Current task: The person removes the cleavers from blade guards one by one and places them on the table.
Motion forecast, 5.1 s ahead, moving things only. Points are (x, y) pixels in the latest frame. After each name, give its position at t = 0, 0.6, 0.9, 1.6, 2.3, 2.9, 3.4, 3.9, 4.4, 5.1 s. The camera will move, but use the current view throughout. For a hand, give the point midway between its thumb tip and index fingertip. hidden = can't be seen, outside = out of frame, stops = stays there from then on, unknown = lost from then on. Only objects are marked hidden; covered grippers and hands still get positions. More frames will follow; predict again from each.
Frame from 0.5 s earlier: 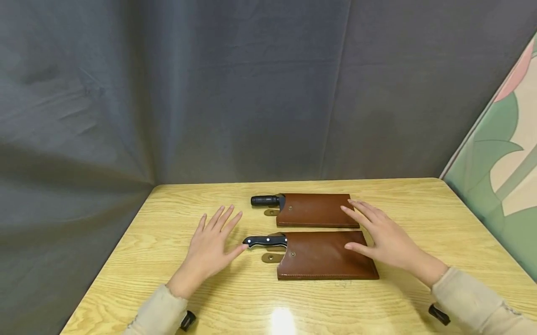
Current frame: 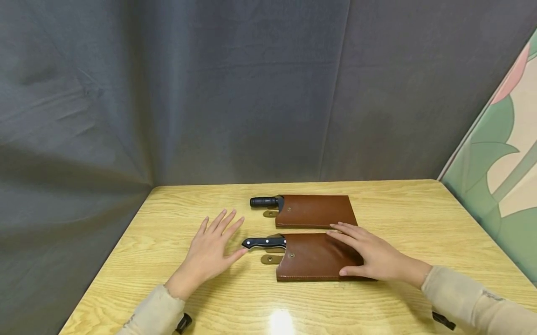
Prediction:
cleaver with black riveted handle: (268, 243) (268, 243) (268, 243) (272, 242) (269, 232) (267, 226) (266, 236) (260, 237) (253, 238) (240, 239)
brown leather blade guard: (323, 258) (322, 258) (322, 257) (322, 257) (319, 245) (323, 239) (330, 242) (337, 242) (340, 245) (343, 252)
left hand: (251, 234) (255, 237) (267, 241) (279, 244) (276, 234) (262, 229) (247, 231) (234, 233) (220, 233) (207, 236)
right hand: (339, 251) (336, 259) (335, 259) (335, 260) (335, 249) (341, 244) (349, 247) (355, 248) (358, 251) (360, 259)

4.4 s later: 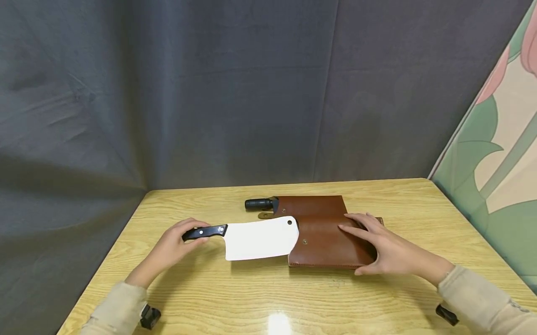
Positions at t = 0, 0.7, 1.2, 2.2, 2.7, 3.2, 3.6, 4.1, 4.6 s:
cleaver with black riveted handle: (248, 239) (236, 241) (233, 251) (229, 253) stops
brown leather blade guard: (334, 244) (337, 251) (339, 254) stops
left hand: (215, 235) (202, 238) (202, 246) (199, 249) (201, 247) (215, 236) (226, 235) (229, 234) (242, 223)
right hand: (352, 250) (354, 258) (354, 261) (354, 259) (354, 260) (344, 240) (329, 218) (323, 211) (323, 213)

